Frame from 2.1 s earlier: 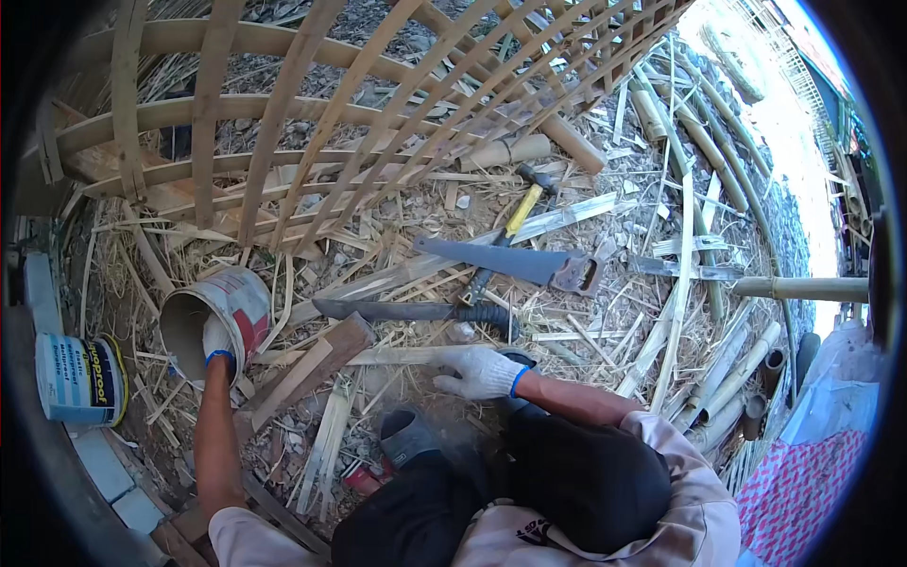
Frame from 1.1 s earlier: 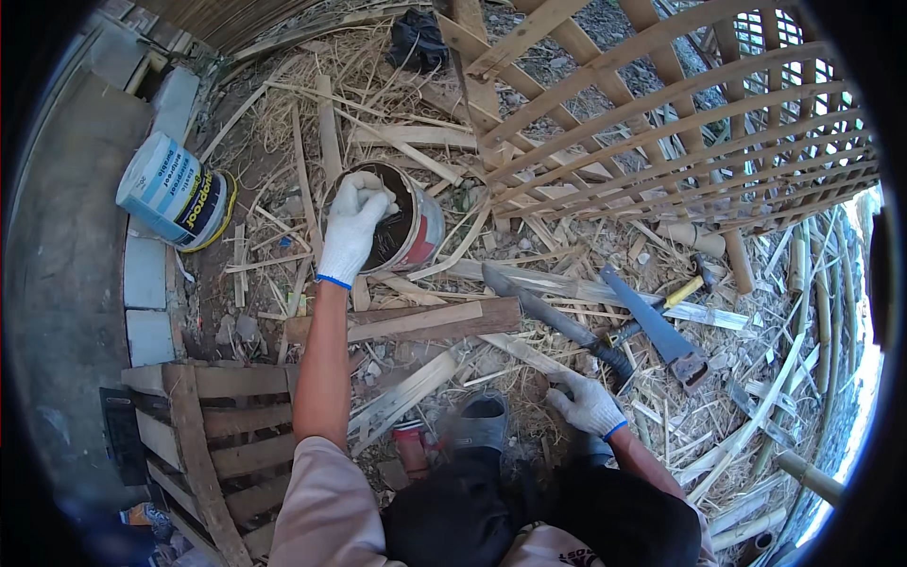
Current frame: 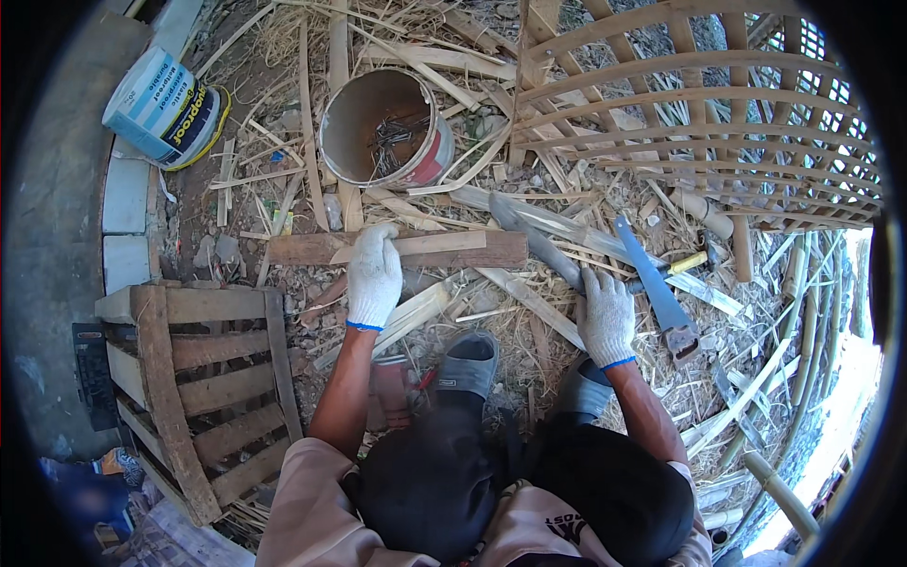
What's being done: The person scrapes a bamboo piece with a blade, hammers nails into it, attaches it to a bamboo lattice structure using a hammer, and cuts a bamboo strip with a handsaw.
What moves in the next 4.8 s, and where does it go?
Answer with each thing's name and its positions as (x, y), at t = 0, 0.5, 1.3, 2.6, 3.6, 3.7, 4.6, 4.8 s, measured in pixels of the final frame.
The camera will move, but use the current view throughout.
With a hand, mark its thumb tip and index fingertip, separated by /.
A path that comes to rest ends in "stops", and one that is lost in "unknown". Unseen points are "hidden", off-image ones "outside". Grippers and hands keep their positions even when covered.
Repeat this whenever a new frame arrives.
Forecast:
machete with dark handle: (553, 257) (556, 260) (501, 270) (424, 283) (447, 269) (454, 270) (391, 267) (374, 265)
short flat bamboo piece: (411, 245) (410, 248) (427, 334) (416, 296) (428, 286) (434, 284) (372, 267) (374, 268)
left hand: (388, 243)/(390, 233) (387, 265)/(381, 244) (426, 330)/(417, 349) (329, 304)/(340, 305) (334, 295)/(352, 292) (342, 292)/(355, 288) (292, 277)/(281, 268) (300, 280)/(282, 266)
right hand: (583, 297)/(589, 269) (586, 289)/(592, 280) (545, 325)/(554, 308) (489, 332)/(489, 318) (490, 314)/(494, 300) (499, 318)/(502, 301) (438, 305)/(439, 290) (445, 306)/(444, 290)

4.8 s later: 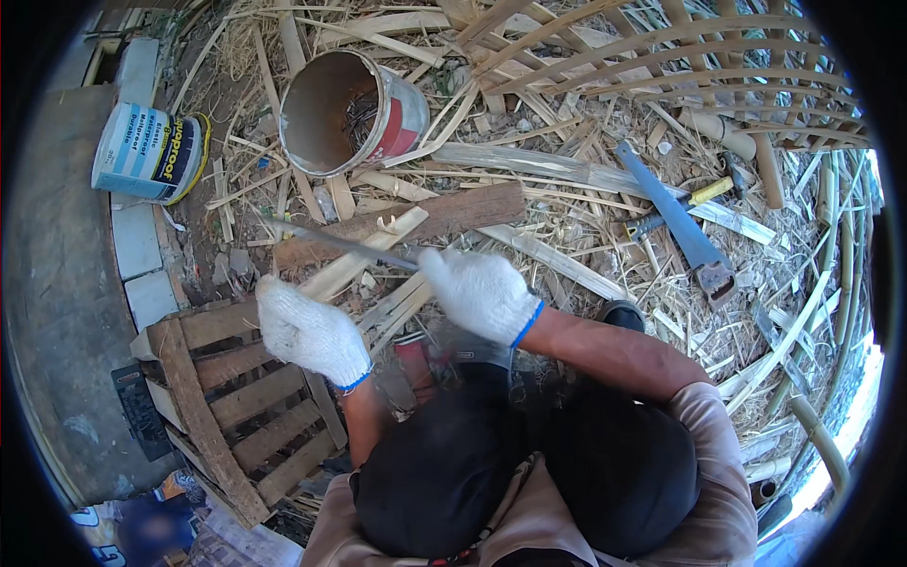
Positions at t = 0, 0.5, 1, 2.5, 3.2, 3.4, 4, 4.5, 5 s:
machete with dark handle: (366, 251) (338, 259) (317, 281) (339, 279) (434, 237) (444, 226) (445, 225) (495, 147) (395, 128)
short flat bamboo piece: (349, 261) (352, 264) (345, 267) (341, 267) (350, 269) (352, 265) (356, 274) (416, 302) (453, 262)
left hand: (283, 288)/(264, 278) (270, 280)/(283, 282) (272, 293)/(264, 280) (250, 287)/(286, 287) (269, 272)/(301, 287) (274, 272)/(309, 287) (271, 301)/(300, 309) (315, 356)/(350, 347) (382, 316)/(386, 312)
right hand: (442, 280)/(438, 264) (428, 301)/(427, 284) (425, 305)/(422, 290) (446, 302)/(442, 285) (489, 269)/(489, 255) (498, 255)/(498, 245) (498, 261)/(500, 247) (484, 241)/(497, 225) (476, 217)/(479, 160)

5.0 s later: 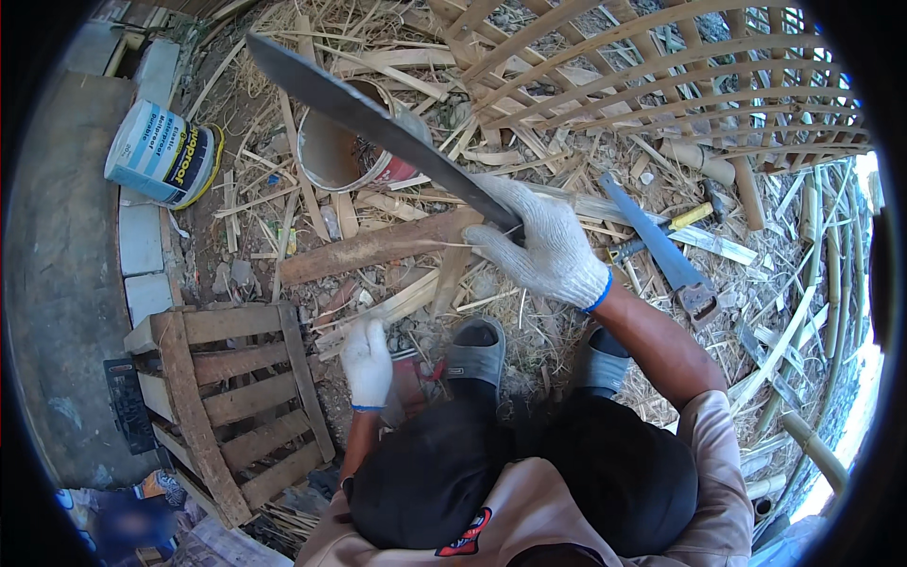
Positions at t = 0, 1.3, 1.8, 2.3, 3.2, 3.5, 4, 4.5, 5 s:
machete with dark handle: (408, 147) (370, 257) (394, 253) (387, 250) (393, 258) (398, 263) (401, 265) (351, 270) (400, 245)
short flat bamboo piece: (452, 269) (361, 275) (363, 269) (360, 267) (367, 275) (374, 283) (378, 286) (374, 278) (375, 270)
left hand: (380, 328)/(384, 325) (285, 313)/(308, 275) (279, 302)/(309, 274) (292, 283)/(306, 267) (303, 296)/(311, 275) (315, 307)/(314, 283) (328, 308)/(314, 294) (305, 304)/(307, 283) (309, 293)/(314, 271)
right hand: (475, 230)/(479, 181) (429, 305)/(430, 280) (438, 295)/(453, 286) (437, 291)/(452, 282) (441, 305)/(456, 295) (448, 295)/(464, 285) (453, 293)/(469, 283) (427, 304)/(438, 308) (446, 269)/(462, 292)

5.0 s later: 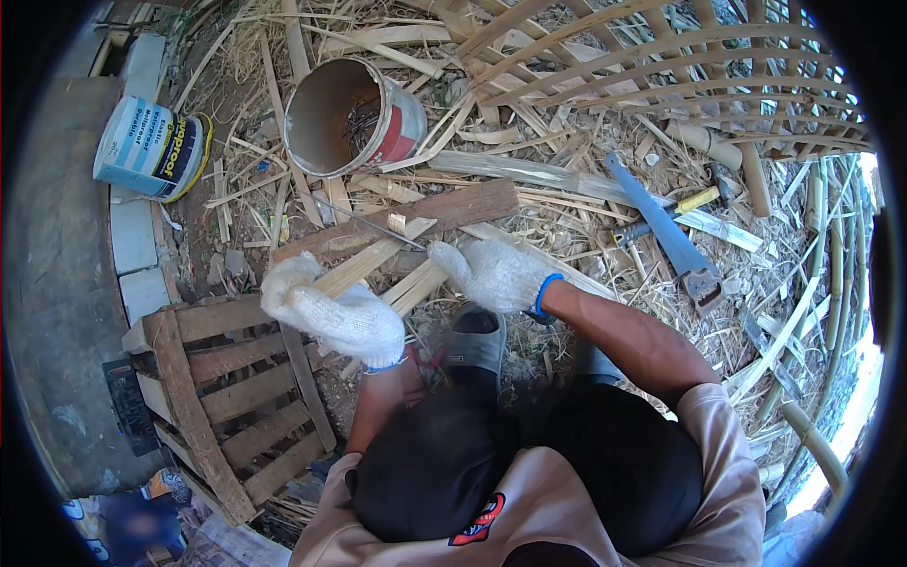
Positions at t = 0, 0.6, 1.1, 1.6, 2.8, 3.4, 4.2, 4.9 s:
machete with dark handle: (388, 232) (393, 238) (400, 230) (393, 226) (442, 219) (415, 244) (385, 255) (347, 289)
short flat bamboo piece: (360, 264) (380, 266) (383, 272) (371, 266) (359, 265) (375, 272) (399, 286) (381, 289)
left hand: (291, 294)/(297, 268) (319, 309)/(325, 281) (341, 331)/(340, 298) (307, 319)/(320, 291) (292, 313)/(306, 280) (323, 324)/(342, 315) (360, 343)/(371, 327) (350, 345)/(355, 325)
right hand: (438, 256)/(455, 279) (439, 256)/(461, 280) (447, 243)/(465, 268) (445, 245)/(466, 260) (485, 235)/(486, 230) (465, 256)/(483, 273) (438, 285)/(455, 296) (428, 303)/(451, 310)

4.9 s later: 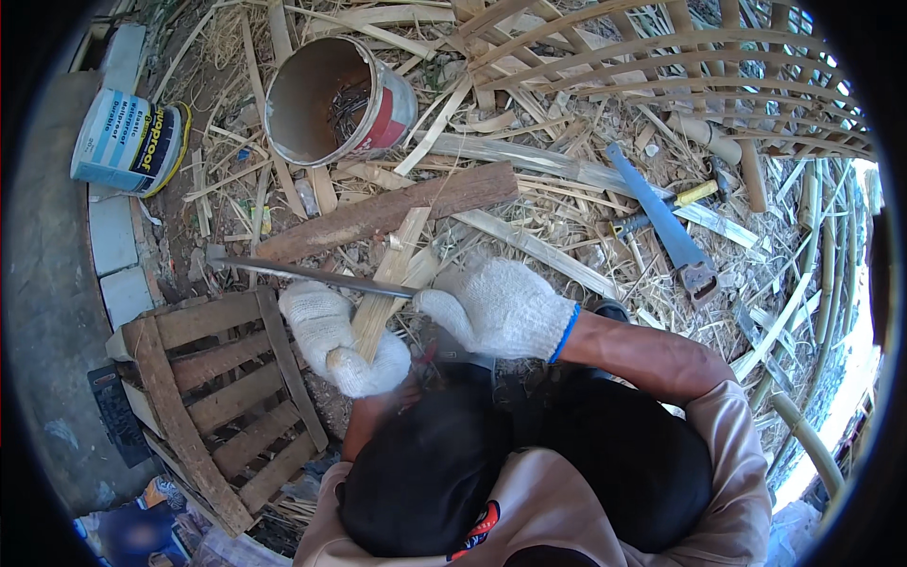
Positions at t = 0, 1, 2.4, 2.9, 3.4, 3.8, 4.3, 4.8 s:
machete with dark handle: (343, 281) (401, 224) (423, 242) (466, 213) (506, 199) (498, 192) (471, 210) (431, 190)
short flat bamboo piece: (385, 283) (388, 265) (366, 279) (352, 238) (359, 229) (359, 229) (366, 228) (349, 235)
left hand: (353, 348)/(356, 323) (344, 335)/(359, 316) (307, 332)/(331, 310) (249, 266)/(263, 265) (268, 242)/(293, 252) (271, 221)/(280, 235) (335, 224)/(335, 208) (433, 253)/(446, 240)
right hand: (431, 296)/(453, 302) (453, 256)/(477, 264) (477, 259)/(484, 250) (505, 234)/(509, 229) (551, 236)/(556, 240) (546, 238)/(546, 247) (509, 265)/(510, 256) (462, 258)/(464, 233)

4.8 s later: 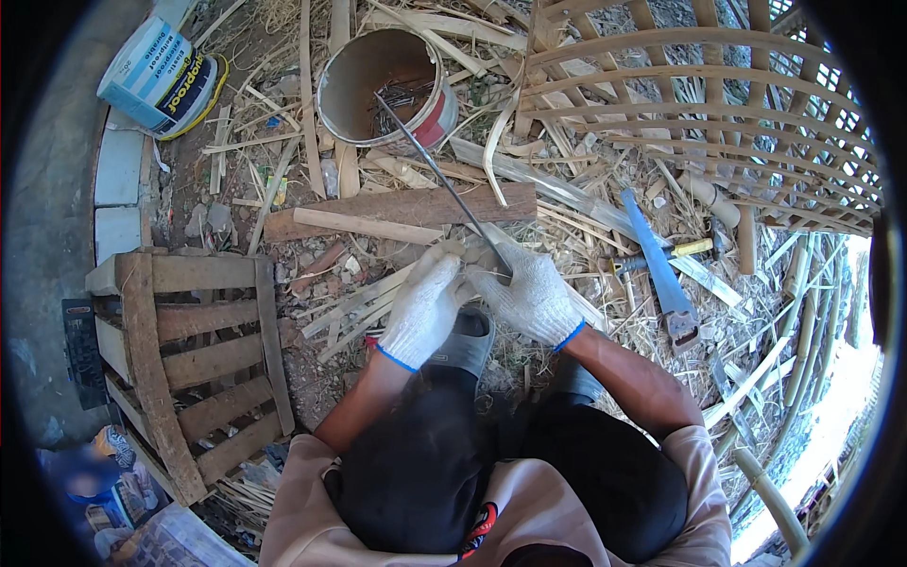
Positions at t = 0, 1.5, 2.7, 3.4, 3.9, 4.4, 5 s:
machete with dark handle: (456, 198) (507, 234) (599, 243) stops
blue-bladed handsaw: (660, 272) (660, 272) (656, 259) (706, 256) (650, 269) stops
yellow-handled hammer: (685, 249) (685, 249) (685, 249) (662, 267) (641, 282) (483, 232) (501, 230)
left hand: (445, 259)/(458, 249) (418, 205)/(420, 197) (407, 207)/(407, 200) stops
right hand: (474, 267)/(477, 245) (541, 286)/(549, 260) (646, 266)/(649, 247) (676, 282)/(679, 284) (632, 379)/(634, 352) (521, 302)/(528, 284) (524, 279)/(532, 256)

